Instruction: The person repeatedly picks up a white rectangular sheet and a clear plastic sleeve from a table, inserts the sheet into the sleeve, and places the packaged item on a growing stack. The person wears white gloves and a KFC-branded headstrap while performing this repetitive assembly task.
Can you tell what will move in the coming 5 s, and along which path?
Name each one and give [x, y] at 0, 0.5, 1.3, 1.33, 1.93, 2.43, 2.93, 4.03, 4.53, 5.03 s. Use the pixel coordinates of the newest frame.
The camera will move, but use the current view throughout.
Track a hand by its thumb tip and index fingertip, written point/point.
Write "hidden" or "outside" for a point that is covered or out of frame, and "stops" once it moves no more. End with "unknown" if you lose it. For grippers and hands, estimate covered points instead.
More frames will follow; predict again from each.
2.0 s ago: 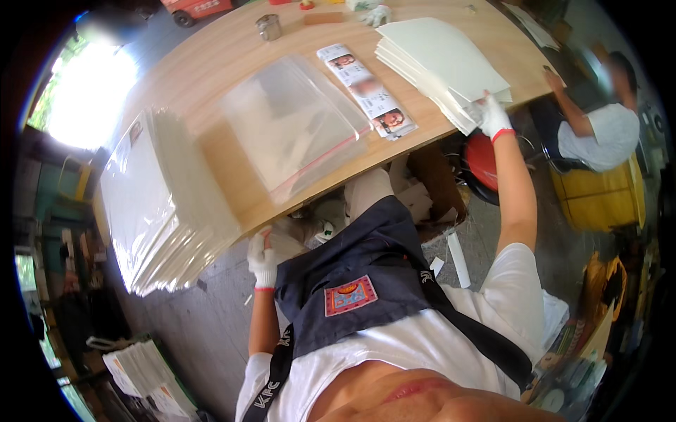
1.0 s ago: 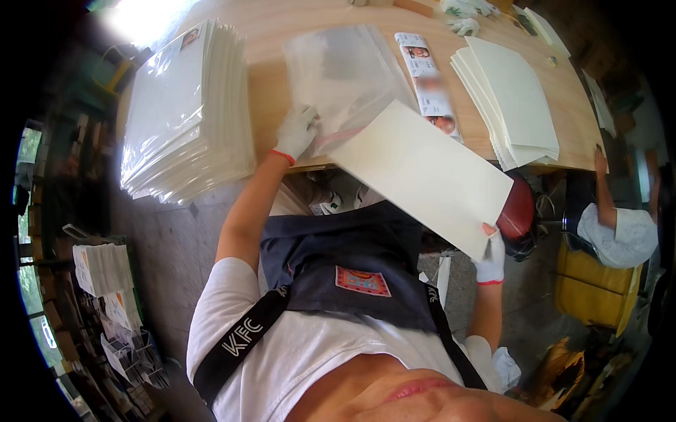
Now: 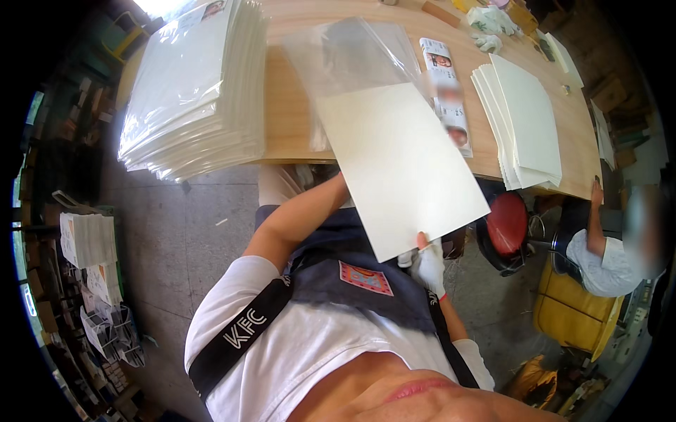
white rectangular sheet: [399, 167] [360, 95] [351, 96] [348, 95] [348, 98] [333, 114] [334, 106] [339, 108] stops
clear plastic sleeve: [354, 84] [358, 91] [351, 96] [348, 95] [348, 98] [333, 114] [334, 106] [339, 108] stops
portrait sticker label: [454, 127] [454, 127] [454, 127] [454, 127] [454, 127] [454, 127] [453, 117] [451, 134] [448, 129] [491, 78]
left hand: [383, 130]/[388, 120] [360, 178]/[367, 173] [312, 173]/[317, 175] [312, 174]/[317, 176] [312, 170]/[318, 163] [289, 170]/[288, 174] [361, 156]/[366, 137] [429, 146]/[431, 149] [433, 148]/[434, 149] [433, 138]/[435, 143]
right hand: [417, 232]/[414, 222] [373, 150]/[364, 148] [351, 176]/[353, 175] [366, 174]/[367, 176] [407, 175]/[416, 167] [394, 148]/[404, 146] [432, 141]/[442, 122] [446, 156]/[444, 149] [442, 146]/[442, 147] [504, 51]/[506, 53]

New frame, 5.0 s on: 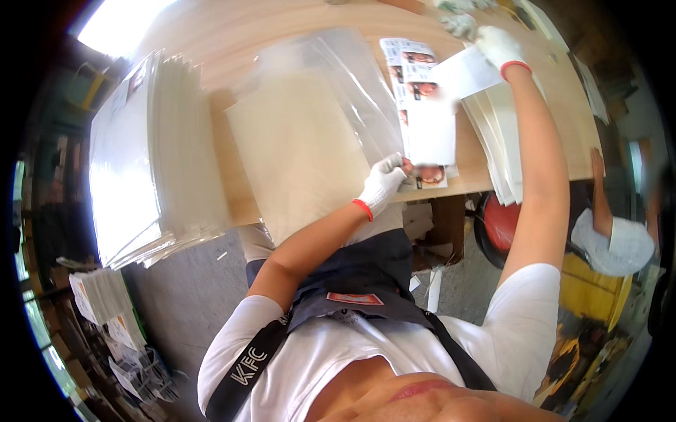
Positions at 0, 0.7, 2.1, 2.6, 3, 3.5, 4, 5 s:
white rectangular sheet: [296, 151] [296, 151] [296, 139] [126, 169] stops
clear plastic sleeve: [296, 151] [296, 151] [296, 139] [126, 169] stops
white rectangular sheet: [513, 108] [513, 108] [513, 108] [513, 108] [513, 108] [514, 112] [517, 101] [393, 203]
clear plastic sleeve: [343, 95] [343, 95] [343, 95] [343, 95] [343, 95] [326, 111] [322, 111] [308, 96]
portrait sticker label: [467, 72] [299, 94] hidden [131, 88] stops
left hand: [409, 164]/[412, 167] [293, 124]/[293, 110] [262, 198]/[250, 198] [103, 257]/[93, 242] [235, 259]/[217, 252] [351, 176]/[347, 150] [328, 147]/[323, 129] [284, 163]/[287, 154]
right hand: [477, 39]/[480, 39] [333, 93]/[323, 88] [381, 189]/[377, 189] [175, 186]/[183, 187] [388, 191]/[381, 192] [519, 166]/[508, 167] [550, 152]/[545, 148] [455, 248]/[451, 230]

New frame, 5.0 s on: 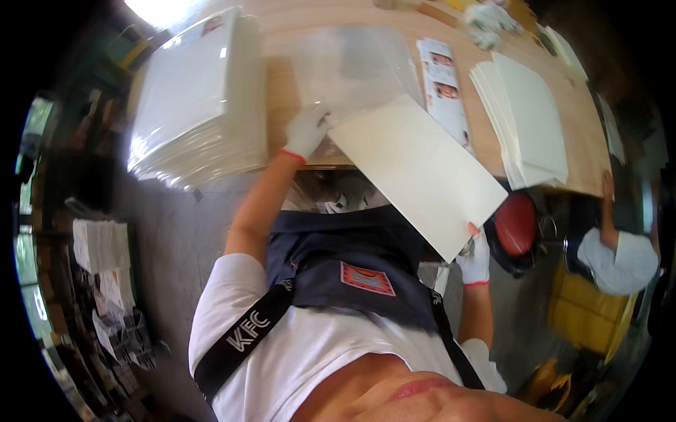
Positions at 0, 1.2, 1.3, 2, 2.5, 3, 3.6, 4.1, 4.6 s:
white rectangular sheet: [418, 172] [371, 120] [371, 114] [359, 109] [368, 112] [359, 126] [360, 119] [357, 112] [357, 112]
clear plastic sleeve: [354, 79] [368, 107] [369, 106] [360, 109] [368, 113] [359, 126] [360, 119] [357, 112] [357, 112]
left hand: [326, 123]/[330, 116] [383, 192]/[387, 188] [382, 190]/[385, 186] [327, 187]/[333, 189] [317, 187]/[318, 184] [314, 179]/[309, 182] [333, 160]/[329, 154] [421, 138]/[422, 135] [413, 136]/[418, 135]
right hand: [471, 226]/[468, 211] [396, 182]/[389, 175] [396, 175]/[388, 168] [339, 195]/[340, 187] [464, 248]/[468, 246] [414, 170]/[421, 173] [451, 144]/[449, 128] [446, 146]/[446, 131] [444, 139]/[445, 133]

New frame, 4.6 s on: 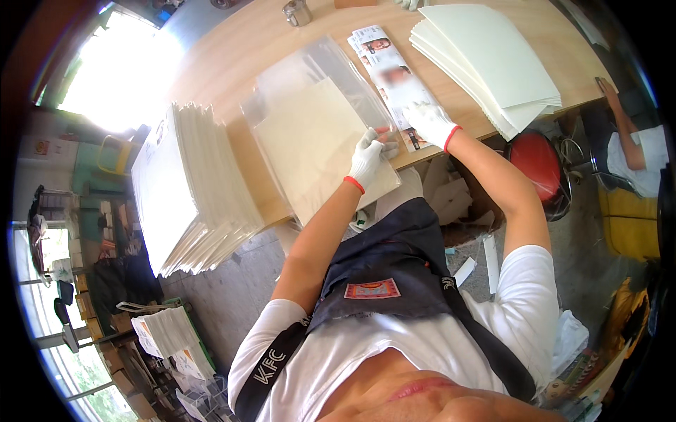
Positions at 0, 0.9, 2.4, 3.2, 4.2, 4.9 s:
portrait sticker label: [392, 68] [410, 106] [404, 89] [299, 97] [313, 107] [313, 104]
label backing strip: [399, 84] [403, 90] [403, 115] [411, 103] stops
left hand: [382, 136]/[387, 131] [395, 135]/[394, 129] [386, 128]/[389, 116] [280, 138]/[282, 131] [313, 123]/[303, 111] [364, 123]/[362, 110]
right hand: [415, 122]/[413, 115] [404, 133]/[405, 125] [424, 68]/[422, 71] [333, 91]/[331, 86] [378, 66]/[375, 62] [476, 150]/[464, 145]

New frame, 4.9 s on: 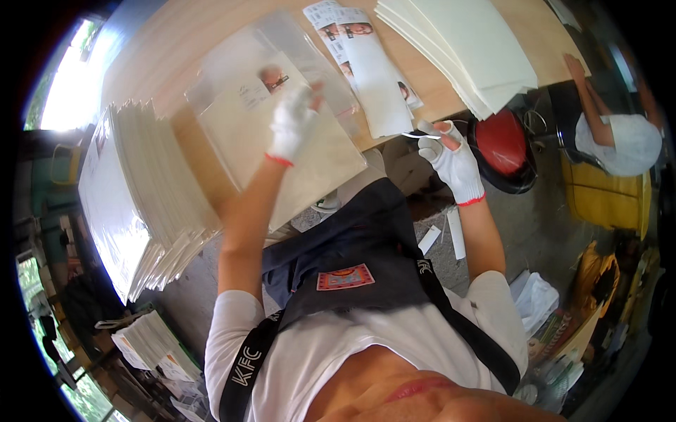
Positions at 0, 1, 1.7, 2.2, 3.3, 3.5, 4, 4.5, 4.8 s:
white rectangular sheet: [280, 137] [280, 137] [280, 137] [280, 137] [283, 138] [273, 134] [113, 187] [114, 211] [114, 211]
clear plastic sleeve: [280, 137] [280, 137] [280, 137] [280, 137] [283, 138] [273, 134] [113, 187] [114, 211] [114, 211]
portrait sticker label: [264, 84] [264, 84] [264, 84] [262, 79] [269, 81] [262, 82] [175, 107] [97, 150] [97, 150]
thin peel-off strip: [420, 135] [410, 173] hidden hidden hidden hidden hidden hidden hidden
left hand: [323, 102]/[322, 88] [398, 185]/[390, 184] [334, 221]/[333, 208] [272, 223]/[278, 214] [268, 219]/[272, 215] [254, 210]/[252, 201] [118, 295]/[111, 282] [142, 294]/[131, 294] [217, 274]/[211, 268]
right hand: [450, 132]/[437, 126] [430, 168]/[428, 168] [452, 165]/[449, 158] [443, 160]/[442, 146] [387, 145]/[385, 155] [364, 151]/[362, 155] [211, 166]/[216, 174] [210, 185]/[220, 194] [441, 102]/[435, 104]

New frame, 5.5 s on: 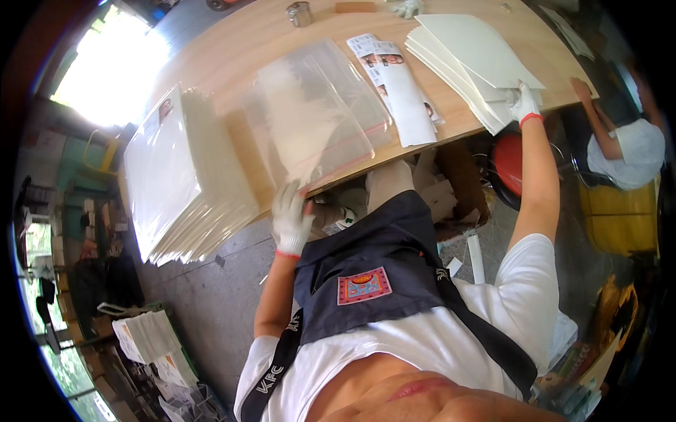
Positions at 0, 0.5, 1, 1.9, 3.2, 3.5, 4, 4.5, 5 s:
white rectangular sheet: [481, 51] [438, 99] [399, 183] [385, 159] [319, 130] [307, 132] [306, 133] [312, 140] [309, 151]
clear plastic sleeve: [312, 116] [306, 108] [307, 107] [299, 99] [316, 127] [308, 131] [307, 132] [313, 140] [310, 150]
left hand: [307, 204]/[305, 188] [315, 151]/[312, 142] [294, 155]/[298, 143] [287, 144]/[294, 129] [359, 191]/[361, 188] [336, 205]/[343, 204] [318, 212]/[325, 212] [307, 226]/[303, 220] [305, 218]/[300, 221]
right hand: [519, 81]/[514, 81] [514, 130]/[500, 120] [482, 187]/[461, 179] [453, 195]/[443, 184] [370, 172]/[359, 173] [355, 187]/[348, 188] [329, 214]/[329, 208] [483, 196]/[486, 194] [385, 167]/[391, 163]

